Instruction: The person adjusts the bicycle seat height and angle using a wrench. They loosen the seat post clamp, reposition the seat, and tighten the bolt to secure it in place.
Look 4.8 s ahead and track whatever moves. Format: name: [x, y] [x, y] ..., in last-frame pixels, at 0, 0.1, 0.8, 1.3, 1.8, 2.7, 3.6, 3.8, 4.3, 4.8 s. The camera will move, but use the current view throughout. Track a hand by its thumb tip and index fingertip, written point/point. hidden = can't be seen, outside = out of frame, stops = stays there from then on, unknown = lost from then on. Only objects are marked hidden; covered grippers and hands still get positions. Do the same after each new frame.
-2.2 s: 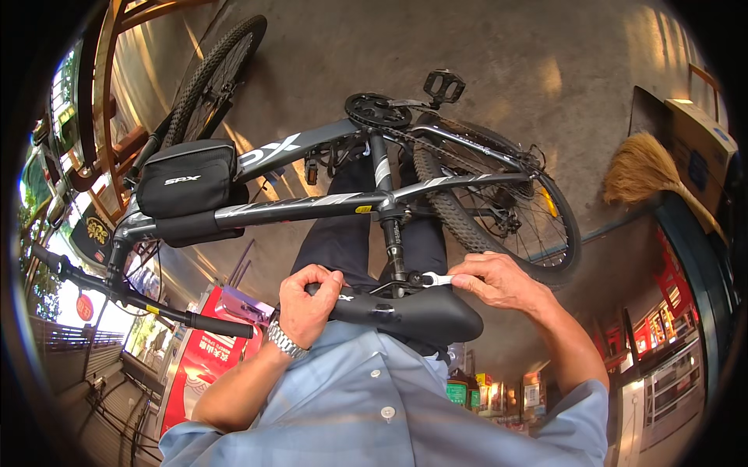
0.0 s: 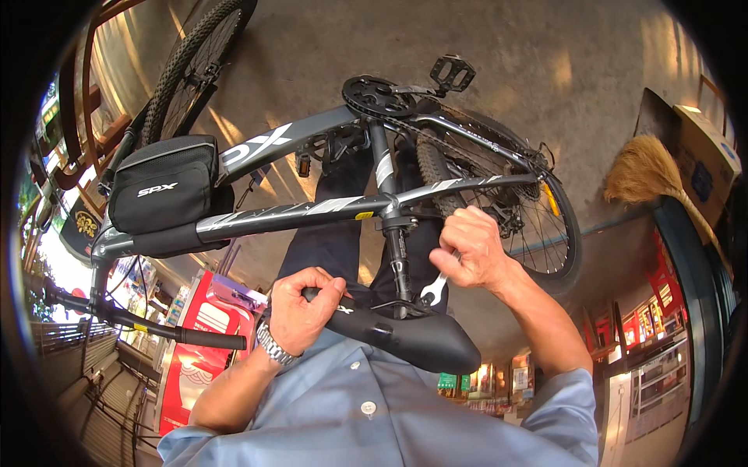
silver open-ended wrench: [443, 277] [440, 280] [499, 343] [491, 354] [540, 351] [518, 340] [528, 335] [513, 342] [516, 346] [523, 343]
black bicycle saddle: [403, 334] [404, 336] [406, 334] [398, 333] [430, 361] [417, 339] [421, 338] [414, 340] [413, 338] [417, 334]
left hand: [339, 283]/[338, 296] [342, 284]/[338, 297] [352, 287]/[343, 299] [367, 285]/[355, 299] [375, 359]/[358, 368] [363, 319]/[348, 330] [362, 318]/[348, 333] [367, 317]/[351, 332] [364, 315]/[343, 321] [354, 300]/[333, 317]
right hand: [426, 257]/[458, 253] [420, 262]/[457, 246] [480, 337]/[475, 332] [489, 338]/[466, 336] [533, 332]/[513, 339] [513, 321]/[493, 328] [519, 315]/[494, 320] [503, 324]/[483, 331] [506, 331]/[482, 336] [512, 320]/[489, 327]

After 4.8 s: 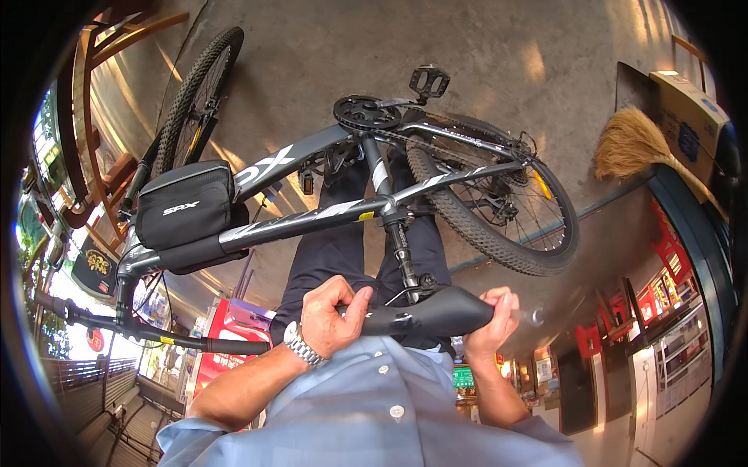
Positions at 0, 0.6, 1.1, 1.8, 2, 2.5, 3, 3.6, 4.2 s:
silver open-ended wrench: [524, 315] [524, 300] [521, 304] [542, 292] [543, 289] [534, 303] [548, 309] stops
black bicycle saddle: [423, 316] [424, 316] [434, 322] [468, 337] [479, 340] [483, 337] [465, 307] [436, 323] [432, 317]
dark gray mountain bike: [339, 212] [339, 212] [339, 212] [336, 213] [335, 213] [335, 209] [324, 220] stops
left hand: [364, 292]/[347, 309] [360, 291]/[345, 312] [383, 324]/[367, 336] [409, 260]/[423, 269] [407, 256]/[424, 264] [412, 246]/[428, 253] [358, 321]/[394, 307] [384, 349]/[384, 324] [375, 323]/[378, 306]
right hand: [510, 295]/[490, 305] [507, 286]/[489, 300] [508, 281]/[490, 290] [527, 284]/[516, 296] [527, 283]/[516, 296] [519, 297]/[507, 303] [535, 291]/[521, 295] [532, 280]/[524, 295] [538, 290]/[518, 293]

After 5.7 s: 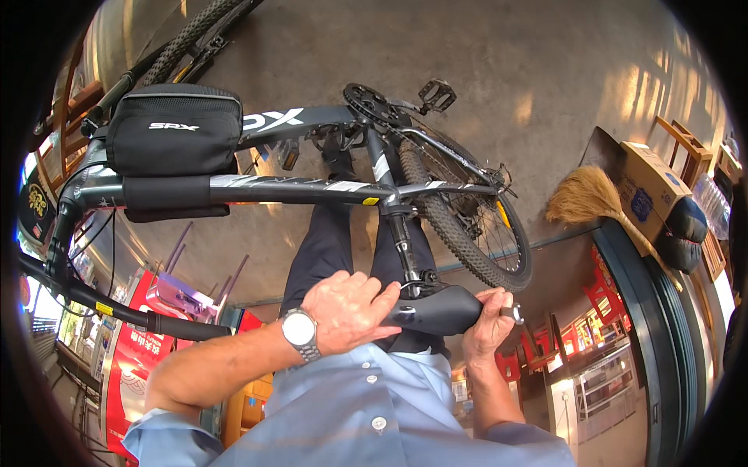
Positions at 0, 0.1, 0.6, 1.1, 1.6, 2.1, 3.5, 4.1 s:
silver open-ended wrench: [511, 313] [513, 303] [498, 276] [503, 291] [495, 285] [479, 278] [521, 332] [449, 280]
left hand: [391, 331]/[395, 289] [398, 334]/[398, 294] [398, 327]/[395, 292] [392, 327]/[391, 290] [391, 324]/[389, 289] [394, 322]/[387, 288] [393, 329]/[395, 291] [405, 339]/[408, 287]
right hand: [499, 293]/[483, 303] [500, 285]/[486, 297] [489, 269]/[486, 282] [488, 277]/[481, 291] [480, 277]/[474, 287] [476, 271]/[477, 283] [506, 296]/[496, 295] [458, 282]/[451, 276]

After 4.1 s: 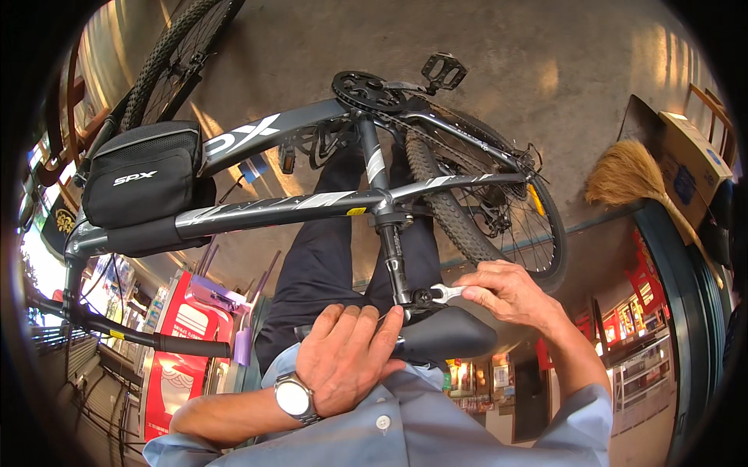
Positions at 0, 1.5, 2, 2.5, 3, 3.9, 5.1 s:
silver open-ended wrench: [456, 292] [452, 302] [439, 293] [430, 277] [432, 276] [458, 294] [446, 295]
right hand: [465, 296]/[460, 286] [455, 304]/[467, 304] [436, 282]/[458, 281] [412, 248]/[436, 241] [411, 242]/[434, 243] [466, 302]/[468, 296] [458, 296]/[454, 286]

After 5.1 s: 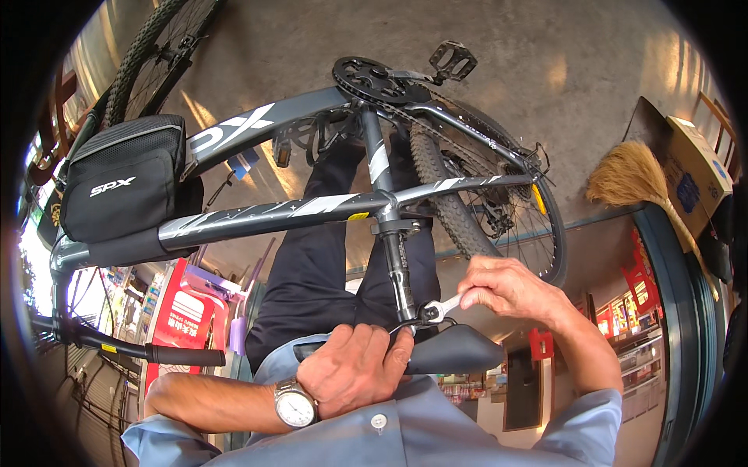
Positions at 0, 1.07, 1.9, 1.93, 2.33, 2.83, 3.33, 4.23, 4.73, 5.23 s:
silver open-ended wrench: [451, 304] [541, 339] [512, 346] [512, 349] [511, 332] [513, 334] [499, 340] [530, 313] [531, 328] [536, 332]
black bicycle saddle: [428, 353] [418, 355] [406, 351] [405, 352] [405, 350] [404, 349] [400, 338] [410, 340] [413, 348] [409, 347]
left hand: [396, 371]/[401, 332] [391, 379]/[375, 315] [341, 335]/[342, 333] [341, 336]/[343, 334] [338, 333]/[343, 325] [340, 332]/[343, 325] [332, 319]/[342, 314] [356, 319]/[336, 321] [360, 324]/[344, 329] [345, 325]/[335, 330]
right hand: [464, 306]/[459, 294] [520, 331]/[503, 331] [500, 334]/[495, 336] [497, 337]/[494, 338] [503, 323]/[501, 326] [504, 325]/[498, 326] [488, 320]/[483, 322] [516, 314]/[499, 326] [515, 321]/[499, 336] [518, 325]/[497, 336]

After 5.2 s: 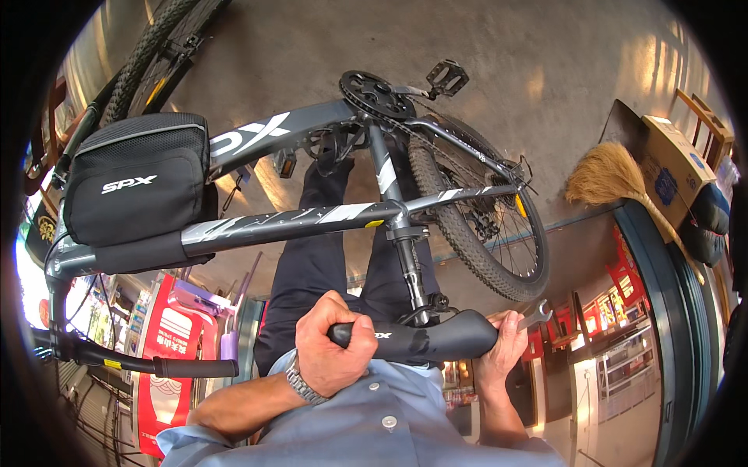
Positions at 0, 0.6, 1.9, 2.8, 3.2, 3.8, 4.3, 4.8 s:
silver open-ended wrench: [531, 320] [516, 306] [509, 308] [506, 318] [508, 317] [485, 285] [447, 294] [442, 312]
left hand: [362, 321]/[353, 326] [412, 363]/[397, 306] [371, 302]/[359, 307] [400, 331]/[391, 317] [401, 329]/[394, 314] [400, 334]/[390, 322] stops
right hand: [514, 315]/[495, 326] [500, 311]/[484, 319] [496, 305]/[484, 310] [488, 316]/[480, 319] [493, 313]/[480, 321] [489, 294]/[481, 278] [448, 298]/[440, 281] [445, 318]/[445, 315]

